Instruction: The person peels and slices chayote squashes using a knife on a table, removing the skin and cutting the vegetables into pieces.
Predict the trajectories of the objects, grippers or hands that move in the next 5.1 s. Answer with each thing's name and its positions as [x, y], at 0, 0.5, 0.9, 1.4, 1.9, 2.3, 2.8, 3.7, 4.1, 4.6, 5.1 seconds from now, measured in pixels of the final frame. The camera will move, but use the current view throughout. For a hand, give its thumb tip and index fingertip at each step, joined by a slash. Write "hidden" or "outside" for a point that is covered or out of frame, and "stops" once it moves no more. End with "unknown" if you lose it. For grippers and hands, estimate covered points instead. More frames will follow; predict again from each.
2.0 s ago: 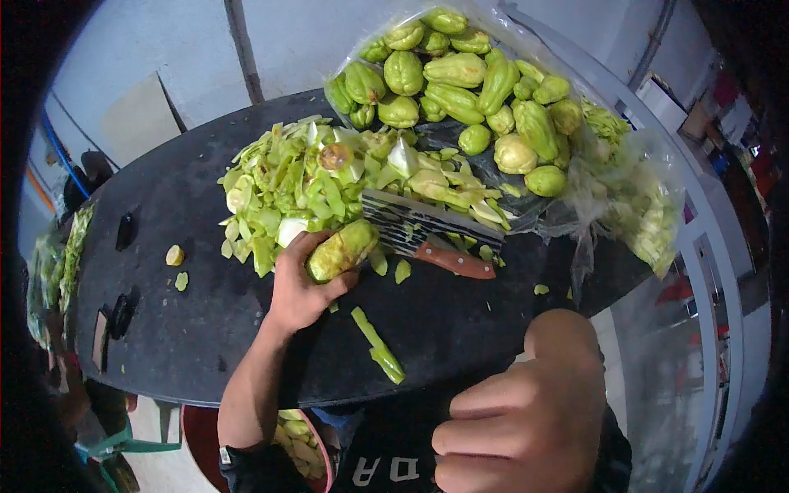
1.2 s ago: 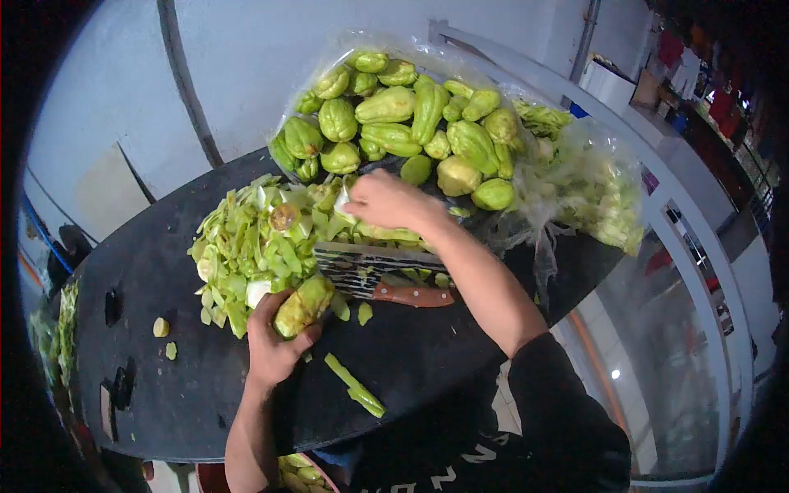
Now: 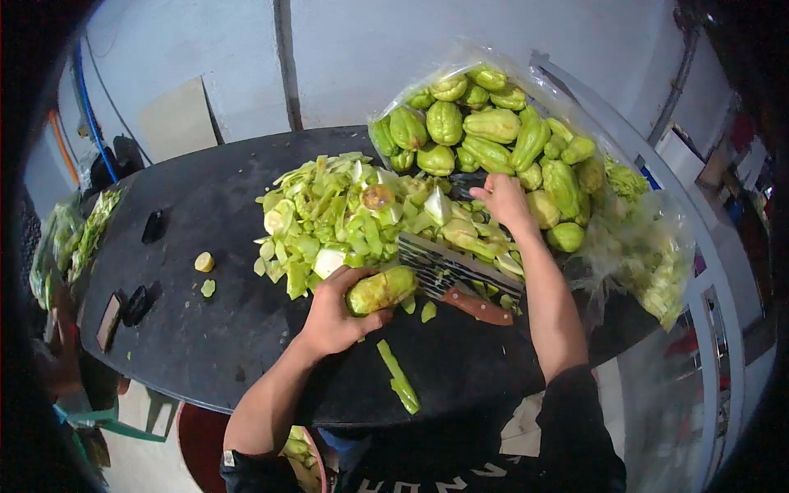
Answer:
blemished green chayote: [381, 290] [382, 291] [382, 292] [383, 292] [383, 292] [384, 293] [356, 269] [381, 239] [393, 238] [364, 265] [372, 262]
striped cleaver with wooden handle: [444, 274] [444, 274] [444, 274] [444, 274] [444, 274] [444, 274] [433, 268] [406, 287] [398, 276] [415, 254] [387, 314]
left hand: [384, 317]/[373, 276] [385, 317]/[375, 276] [385, 317]/[376, 274] [385, 320]/[375, 277] [386, 320]/[374, 277] [385, 320]/[375, 278] [363, 289]/[356, 255] [376, 256]/[369, 235] [386, 264]/[376, 240] [366, 278]/[365, 237] [346, 250]/[384, 245]
right hand: [472, 185]/[489, 192] [473, 180]/[482, 191] [463, 177]/[478, 192] [476, 188]/[474, 182] [475, 186]/[472, 181] [481, 185]/[477, 174] [456, 311]/[461, 290] [445, 303]/[437, 294] [437, 293]/[430, 283] [452, 272]/[449, 263] [428, 320]/[427, 318]

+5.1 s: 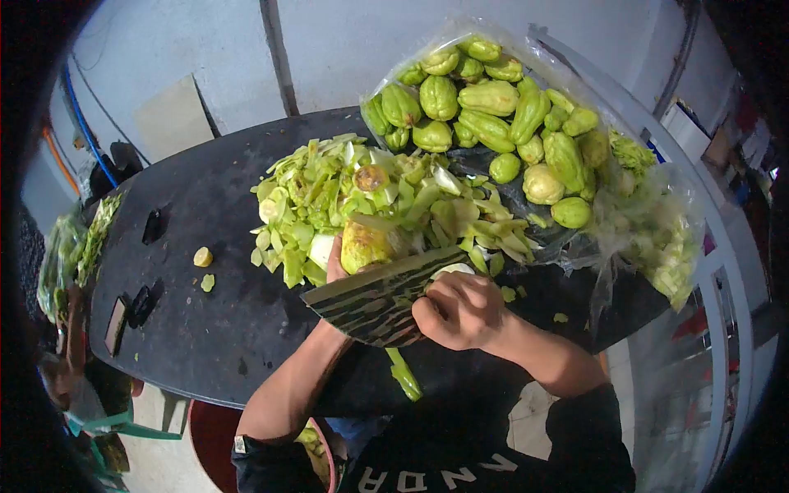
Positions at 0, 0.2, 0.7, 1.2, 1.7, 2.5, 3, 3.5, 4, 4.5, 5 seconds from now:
blemished green chayote: [366, 245] [372, 243] [371, 241] [377, 246] [355, 227] [325, 225] [345, 215] [360, 227] [376, 237] [375, 245] [391, 258]
striped cleaver with wooden handle: [382, 299] [385, 286] [418, 224] [429, 221] [424, 236] [405, 231] [396, 262] [388, 283] [424, 212] [441, 213] [443, 219]
left hand: [339, 234]/[378, 228] [354, 255]/[378, 232] [365, 260]/[372, 218] [372, 266]/[372, 222] [362, 254]/[341, 194] [337, 253]/[322, 193] [342, 249]/[327, 202] [351, 235]/[351, 215] [367, 269]/[374, 212] [389, 272]/[362, 211] [388, 291]/[402, 213]
right hand: [424, 306]/[421, 303] [429, 293]/[427, 288] [454, 242]/[444, 225] [469, 243]/[428, 204] [459, 255]/[412, 225] [452, 254]/[420, 225] [439, 275]/[406, 254] [426, 291]/[388, 276] [464, 237]/[448, 205] [476, 239]/[435, 202] [472, 244]/[427, 215]

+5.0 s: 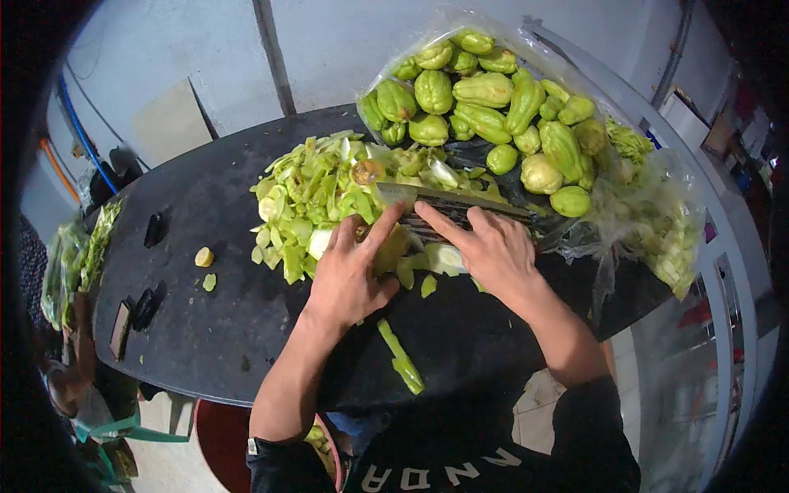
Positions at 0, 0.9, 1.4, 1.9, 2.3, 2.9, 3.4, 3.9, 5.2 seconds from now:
blemished green chayote: [388, 250] [343, 221] [359, 210] [368, 213] [386, 226] [389, 208] [378, 232] [410, 247] [403, 241]
striped cleaver with wooden handle: [439, 210] [441, 186] [405, 220] [388, 264] [425, 204] [400, 247] [446, 199] [459, 200] [449, 199]
left hand: [387, 283]/[397, 204] [324, 233]/[341, 198] [366, 234]/[348, 200] [353, 234]/[352, 212] [388, 252]/[373, 219] [378, 249]/[366, 220] [390, 260]/[369, 212] [393, 277]/[437, 226] [413, 264]/[400, 229]
right hand: [469, 235]/[422, 206] [488, 225]/[467, 190] [449, 244]/[434, 220] [432, 277]/[408, 252] [457, 226]/[448, 207] [436, 260]/[426, 242] [471, 225]/[463, 204] [476, 223]/[466, 196] [479, 235]/[480, 202]

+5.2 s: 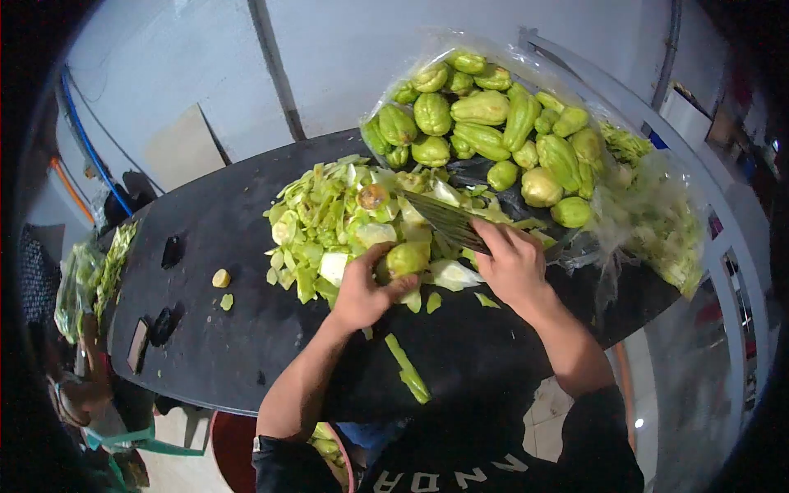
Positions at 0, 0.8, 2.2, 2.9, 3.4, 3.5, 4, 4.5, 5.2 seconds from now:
blemished green chayote: [406, 260] [389, 260] [371, 245] [377, 252] [393, 257] [386, 254] [360, 242] stops
striped cleaver with wooden handle: [446, 219] [442, 238] [423, 275] [435, 235] [432, 236] [433, 233] [409, 279] [408, 254] [414, 251]
left hand: [416, 282]/[403, 249] [406, 295]/[373, 247] [383, 283]/[361, 228] [366, 274]/[374, 228] [391, 286]/[385, 230] [384, 282]/[380, 228] [370, 268]/[352, 228] [380, 260]/[358, 226] [386, 264]/[354, 225]
right hand: [477, 251]/[475, 221] [462, 266]/[462, 248] [459, 280]/[445, 262] [477, 257]/[476, 244] [469, 260]/[469, 247] [473, 260]/[472, 246] [448, 288]/[434, 268] [445, 272]/[436, 254] [457, 265]/[453, 249]

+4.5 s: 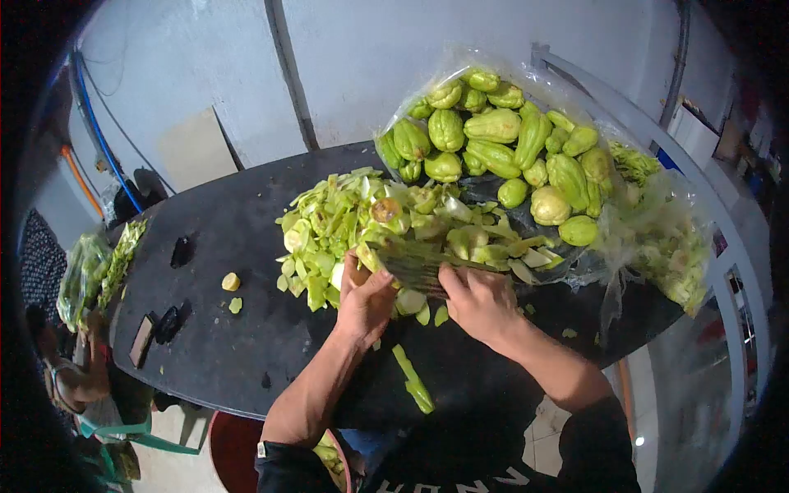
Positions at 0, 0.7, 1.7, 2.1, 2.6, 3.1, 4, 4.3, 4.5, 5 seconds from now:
blemished green chayote: [376, 254] [379, 253] [367, 252] [382, 253] [391, 263] [391, 263] [380, 268] stops
striped cleaver with wooden handle: [419, 267] [425, 265] [421, 278] [418, 296] [415, 307] [476, 230] [458, 241] stops
pale chayote slice: hidden hidden hidden hidden hidden [455, 221] [464, 367] stops
left hand: [392, 273]/[372, 238] [399, 277]/[369, 238] [356, 254]/[361, 236] [387, 285]/[364, 237] [396, 280]/[367, 250] [383, 291]/[380, 237] [383, 275]/[375, 238] [385, 277]/[377, 240] [384, 277]/[378, 241] [371, 269]/[372, 239]
right hand: [455, 286]/[447, 268] [467, 280]/[463, 264] [453, 298]/[447, 277] [457, 309]/[446, 287] [455, 311]/[448, 291] [501, 251]/[499, 235] [485, 268]/[487, 250] stops

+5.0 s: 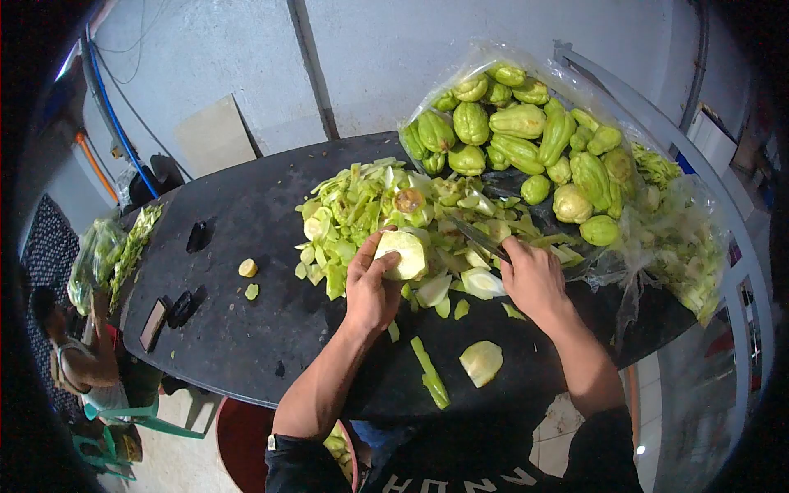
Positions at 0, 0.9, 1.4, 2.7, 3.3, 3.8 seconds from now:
blemished green chayote: [402, 255] [307, 226] [406, 251] hidden hidden hidden
striped cleaver with wooden handle: [481, 238] [496, 229] [505, 223] [608, 180] [601, 182] [517, 197]
long pear-shaped green chayote: [518, 154] [518, 154] [518, 154] [518, 154] [518, 143] [445, 223]
left hand: [394, 259]/[396, 229] [310, 228]/[301, 207] [422, 289]/[425, 251] [534, 216]/[535, 201] [540, 203]/[524, 176] [440, 237]/[425, 212]
right hand: [504, 265]/[509, 249] [514, 252]/[520, 242] [522, 242]/[529, 239] [608, 204]/[613, 213] [602, 208]/[609, 219] [527, 231]/[532, 228]

